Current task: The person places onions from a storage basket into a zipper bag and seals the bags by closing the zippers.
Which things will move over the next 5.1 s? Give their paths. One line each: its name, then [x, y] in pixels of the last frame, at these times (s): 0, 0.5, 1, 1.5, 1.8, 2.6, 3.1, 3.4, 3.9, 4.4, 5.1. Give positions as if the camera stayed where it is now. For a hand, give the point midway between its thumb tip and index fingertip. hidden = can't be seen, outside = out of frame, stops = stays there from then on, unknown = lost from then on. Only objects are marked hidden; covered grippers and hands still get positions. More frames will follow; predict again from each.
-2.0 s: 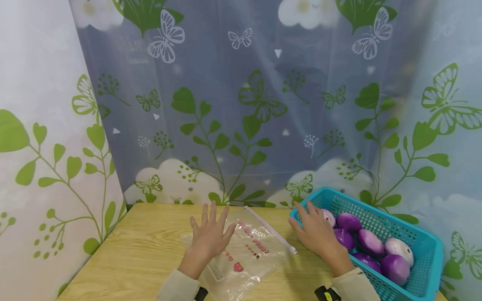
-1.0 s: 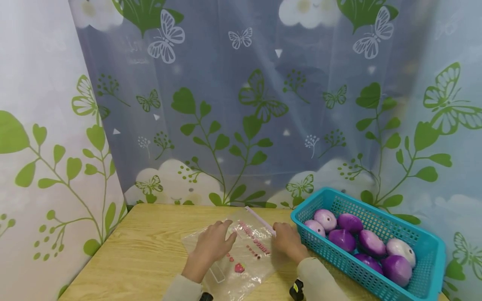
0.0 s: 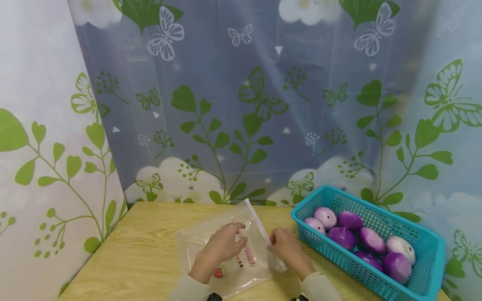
clear zipper bag with pink print: [228, 251] [220, 253] [219, 253] [202, 266] [201, 268] [201, 268] [202, 266] [202, 263] [212, 252] [216, 251] [222, 248]
left hand: [246, 229] [250, 229] [250, 232] [245, 238] [245, 247] [247, 260] [248, 266] [248, 259] [253, 249] [258, 243] [253, 226]
right hand: [270, 240] [262, 245] [258, 250] [261, 245] [261, 246] [261, 247] [262, 247] [263, 247] [261, 236] stops

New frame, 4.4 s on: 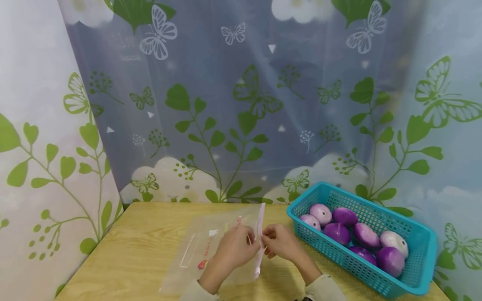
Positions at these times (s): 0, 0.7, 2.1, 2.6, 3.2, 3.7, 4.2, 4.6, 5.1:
clear zipper bag with pink print: [212, 249] [218, 246] [222, 233] [223, 225] [228, 229] [227, 231] [222, 237] [227, 235] [232, 245]
left hand: [254, 240] [248, 224] [262, 226] [259, 217] [245, 215] [248, 222] [245, 216] [242, 214] [246, 214]

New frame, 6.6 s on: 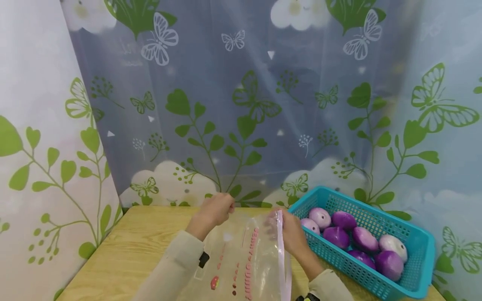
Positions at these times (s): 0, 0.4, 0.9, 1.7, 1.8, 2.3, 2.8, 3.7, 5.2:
clear zipper bag with pink print: [241, 263] [239, 262] [242, 266] [241, 261] [241, 264] [229, 252] [220, 243] [239, 246] [240, 249]
left hand: [232, 208] [228, 209] [276, 232] [258, 217] [259, 219] [259, 224] [258, 214] [243, 208] [243, 215]
right hand: [267, 215] [268, 216] [271, 217] [269, 233] [269, 232] [268, 237] [266, 241] [270, 222] [268, 219]

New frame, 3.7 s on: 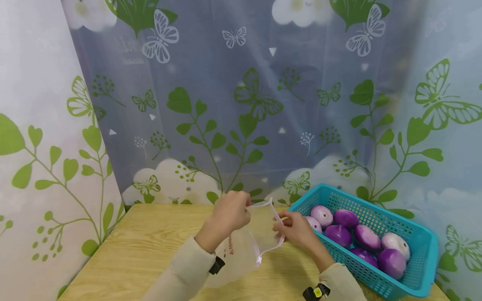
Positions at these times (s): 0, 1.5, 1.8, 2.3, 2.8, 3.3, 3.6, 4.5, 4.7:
clear zipper bag with pink print: [241, 244] [241, 247] [243, 250] [243, 250] [244, 254] [240, 253] stops
left hand: [245, 207] [245, 213] [244, 219] [246, 220] [249, 221] [250, 222] [249, 224] stops

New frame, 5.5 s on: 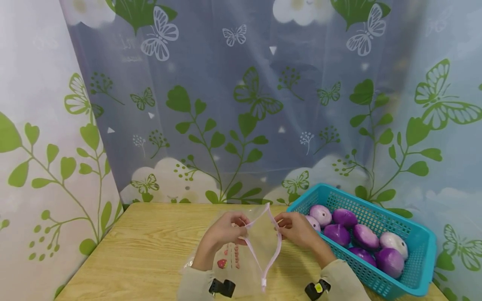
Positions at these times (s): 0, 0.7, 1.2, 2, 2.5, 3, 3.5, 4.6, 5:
right hand: [273, 223] [282, 208] [298, 206] [320, 211] [328, 218] [330, 220] [328, 219] [327, 223] [323, 223]

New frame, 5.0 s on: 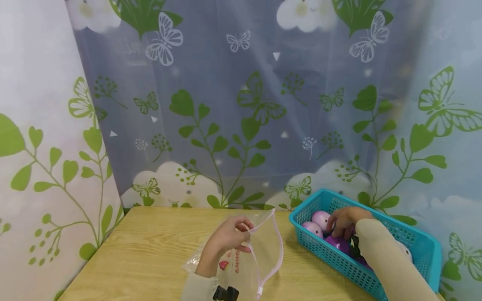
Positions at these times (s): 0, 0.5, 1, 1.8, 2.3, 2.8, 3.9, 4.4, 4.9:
dark purple onion: [338, 245] [339, 246] [340, 246] [338, 241] [337, 229] [318, 221] [286, 232] [277, 238] [270, 240]
left hand: [252, 230] [251, 229] [251, 229] [250, 229] [250, 229] [250, 229] [250, 230] [251, 228] [249, 221]
right hand: [326, 229] [328, 233] [331, 236] [328, 231] [327, 217] [310, 212] [281, 223] [273, 228] [266, 230]

